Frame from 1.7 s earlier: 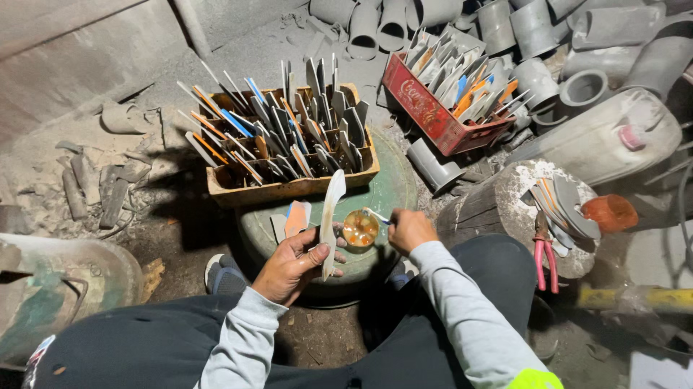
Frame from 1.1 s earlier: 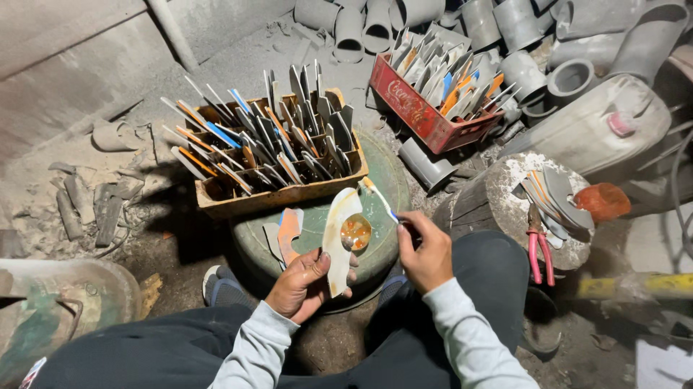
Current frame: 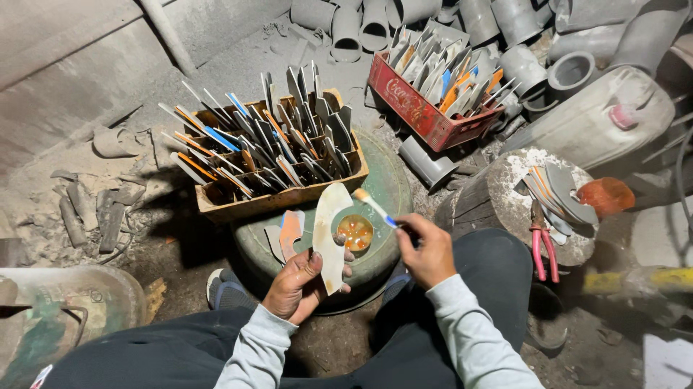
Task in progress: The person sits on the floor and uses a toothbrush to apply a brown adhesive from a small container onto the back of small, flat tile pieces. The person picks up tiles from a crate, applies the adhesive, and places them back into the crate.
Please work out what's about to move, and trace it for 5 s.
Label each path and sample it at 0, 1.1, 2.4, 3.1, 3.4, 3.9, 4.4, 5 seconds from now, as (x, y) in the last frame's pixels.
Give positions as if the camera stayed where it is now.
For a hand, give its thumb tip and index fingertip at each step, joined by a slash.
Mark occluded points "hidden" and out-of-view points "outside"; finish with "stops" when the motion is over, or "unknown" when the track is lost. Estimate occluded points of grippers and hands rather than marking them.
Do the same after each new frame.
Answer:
white and blue toothbrush: (381, 213) (362, 230) (368, 200) (371, 208) (373, 231) (366, 233) (371, 234) (383, 210)
off-white curved flat tile: (327, 236) (327, 240) (215, 199) stops
orange curved flat tile: (288, 234) (288, 234) (288, 234) (288, 234) (294, 230) (289, 230) (295, 224) (333, 238)
small round adhesive container: (354, 232) (354, 232) (354, 232) (354, 232) (354, 232) (354, 232) (359, 238) (331, 230)
left hand: (315, 252)/(341, 248) (315, 257)/(341, 253) (202, 182)/(204, 181) (231, 215)/(226, 200) (302, 257)/(286, 247) (303, 257)/(285, 247) (300, 245)/(291, 246) (328, 242)/(337, 243)
right hand: (393, 234)/(392, 222) (392, 233)/(386, 218) (385, 211)/(383, 204) (390, 219)/(387, 210) (386, 246)/(384, 230) (380, 241)/(381, 233) (377, 243)/(383, 232) (391, 226)/(392, 218)

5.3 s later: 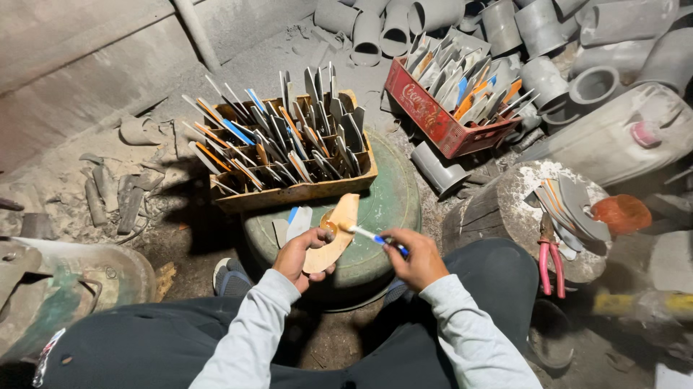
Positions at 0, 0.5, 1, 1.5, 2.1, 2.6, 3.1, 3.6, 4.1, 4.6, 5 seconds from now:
white and blue toothbrush: (372, 237) (391, 221) (365, 262) (390, 229) (378, 240) (395, 222) (415, 192) (383, 232) (392, 194) (344, 228) (354, 224)
orange curved flat tile: (339, 234) (345, 244) (338, 237) (348, 251) (350, 248) (348, 242) (344, 239) (317, 232) (330, 253) (304, 223) (303, 223)
left hand: (320, 242)/(330, 238) (316, 253)/(329, 248) (314, 247)/(327, 244) (323, 251)/(337, 254) (322, 249)/(334, 253) (321, 252)/(334, 252) (320, 251)/(336, 249) (337, 246)/(338, 219) (309, 261)/(343, 262) (307, 257)/(295, 231) (310, 257)/(302, 232)
right hand: (388, 243)/(384, 231) (403, 242)/(398, 229) (398, 267)/(385, 252) (409, 250)/(397, 234) (400, 256)/(389, 240) (416, 241)/(407, 225) (428, 206)/(426, 197) (367, 257)/(370, 266) (394, 217)/(383, 215) (364, 239)/(354, 226) (365, 233)/(367, 223)

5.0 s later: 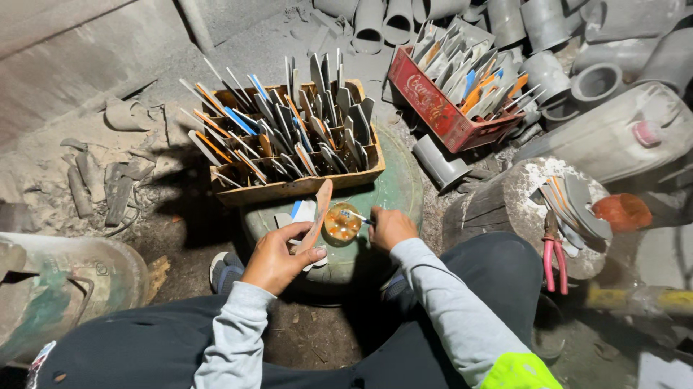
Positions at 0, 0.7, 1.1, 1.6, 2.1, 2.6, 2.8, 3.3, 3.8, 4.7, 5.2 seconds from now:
white and blue toothbrush: (362, 218) (384, 222) (398, 209) (399, 208) (408, 200) (422, 199) (410, 196) (355, 220) (394, 212) (383, 216) (381, 220)
orange curved flat tile: (318, 218) (349, 235) (344, 229) (342, 228) (348, 232) (348, 235) (344, 231) (321, 220) (331, 221) (346, 226) (350, 229)
left hand: (324, 253)/(314, 227) (343, 243)/(362, 240) (337, 242)/(359, 236) (333, 242)/(358, 236) (338, 253)/(361, 244) (338, 255)/(363, 245) (339, 260)/(359, 245) (312, 253)/(305, 206) (309, 253)/(311, 224) (312, 247)/(325, 226) (314, 248)/(329, 227)
right hand: (373, 227)/(376, 217) (401, 236)/(399, 220) (405, 235)/(404, 220) (413, 229)/(410, 212) (427, 219)/(423, 203) (432, 221)/(430, 207) (423, 216)/(418, 202) (377, 228)/(364, 217) (412, 232)/(408, 219) stops

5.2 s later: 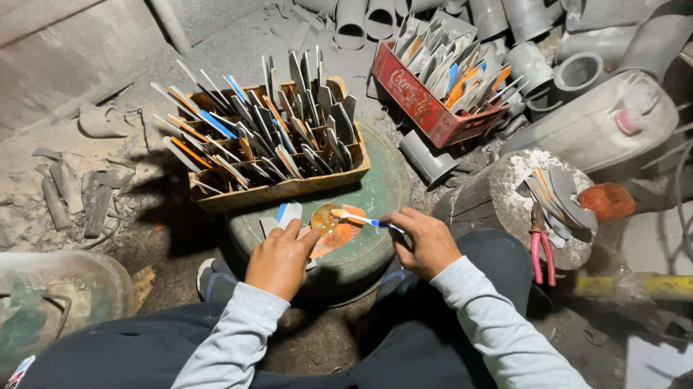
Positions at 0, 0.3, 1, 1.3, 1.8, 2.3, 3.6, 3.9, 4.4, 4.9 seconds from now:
white and blue toothbrush: (368, 221) (386, 210) (372, 228) (380, 225) (369, 226) (370, 241) (345, 222) (338, 224) (382, 200) (371, 215)
orange curved flat tile: (338, 232) (335, 227) (333, 225) (338, 226) (323, 208) (316, 228) (310, 208) (314, 208) (310, 216) (330, 232)
left hand: (301, 253)/(316, 231) (306, 257)/(314, 226) (310, 256)/(313, 229) (313, 260)/(319, 232) (341, 245)/(341, 220) (344, 272)/(321, 203) (296, 246)/(309, 241) (302, 246)/(314, 242) (296, 226)/(321, 223) (320, 244)/(343, 248)
right hand: (402, 233)/(391, 217) (415, 230)/(406, 210) (391, 261)/(379, 239) (403, 245)/(393, 227) (344, 273)/(350, 230) (357, 280)/(349, 260) (368, 237)/(363, 222) (359, 234)/(349, 224) (397, 219)/(397, 209) (391, 236)/(384, 218)

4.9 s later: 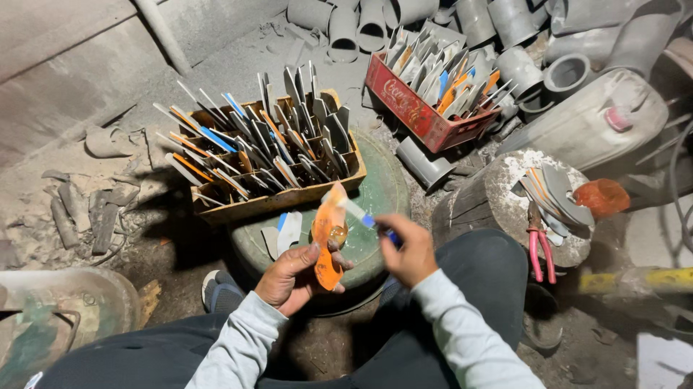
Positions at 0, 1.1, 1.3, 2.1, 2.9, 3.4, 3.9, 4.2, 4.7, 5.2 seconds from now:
white and blue toothbrush: (364, 217) (374, 223) (367, 232) (408, 187) (394, 239) (419, 202) (393, 233) (393, 241) (360, 190) (284, 137)
orange curved flat tile: (324, 236) (323, 236) (324, 234) (332, 244) (328, 241) (335, 254) (336, 252) (326, 246) (325, 228) (267, 201)
left hand: (314, 247)/(337, 251) (306, 244)/(333, 247) (305, 243)/(332, 245) (310, 257)/(342, 262) (306, 249)/(336, 253) (307, 265)/(340, 273) (314, 258)/(344, 265) (304, 256)/(335, 260) (321, 272)/(319, 248) (268, 265)/(193, 200)
right hand: (384, 237)/(376, 220) (399, 246)/(387, 227) (397, 253)/(385, 232) (430, 209)/(425, 192) (426, 255)/(413, 237) (444, 219)/(435, 205) (429, 253)/(413, 233) (426, 259)/(413, 241) (343, 224)/(339, 199) (266, 194)/(269, 179)

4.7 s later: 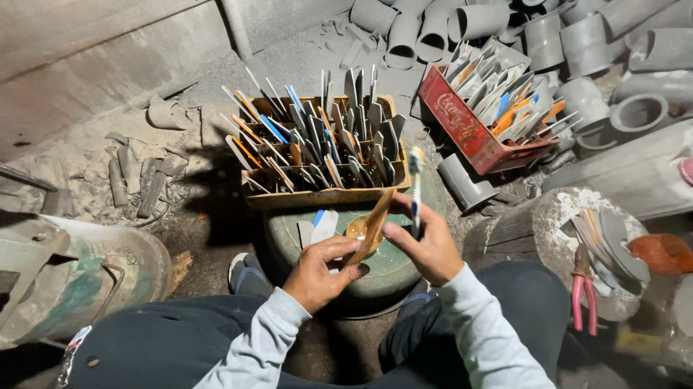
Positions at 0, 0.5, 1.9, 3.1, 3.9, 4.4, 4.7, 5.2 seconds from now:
white and blue toothbrush: (416, 197) (356, 134) (255, 142) (379, 230) (385, 240) (390, 235) (410, 218) (491, 186)
orange curved flat tile: (371, 229) (323, 193) hidden (254, 179) stops
white curved flat tile: (324, 228) (324, 228) (324, 228) (324, 228) (351, 228) (345, 231) (330, 224) (329, 214)
left hand: (362, 272)/(362, 247) (317, 256)/(254, 181) (211, 185)/(199, 173) (315, 257)/(310, 252) (347, 239)/(345, 228) (326, 230)/(341, 238) (318, 218)/(333, 226) (309, 211)/(330, 219)
right hand: (393, 228)/(391, 203) (329, 186)/(331, 172) (262, 174)/(268, 160) (392, 250)/(390, 234) (392, 254)/(396, 236) (388, 250)/(395, 236) (418, 234)/(417, 235) (485, 231)/(493, 211)

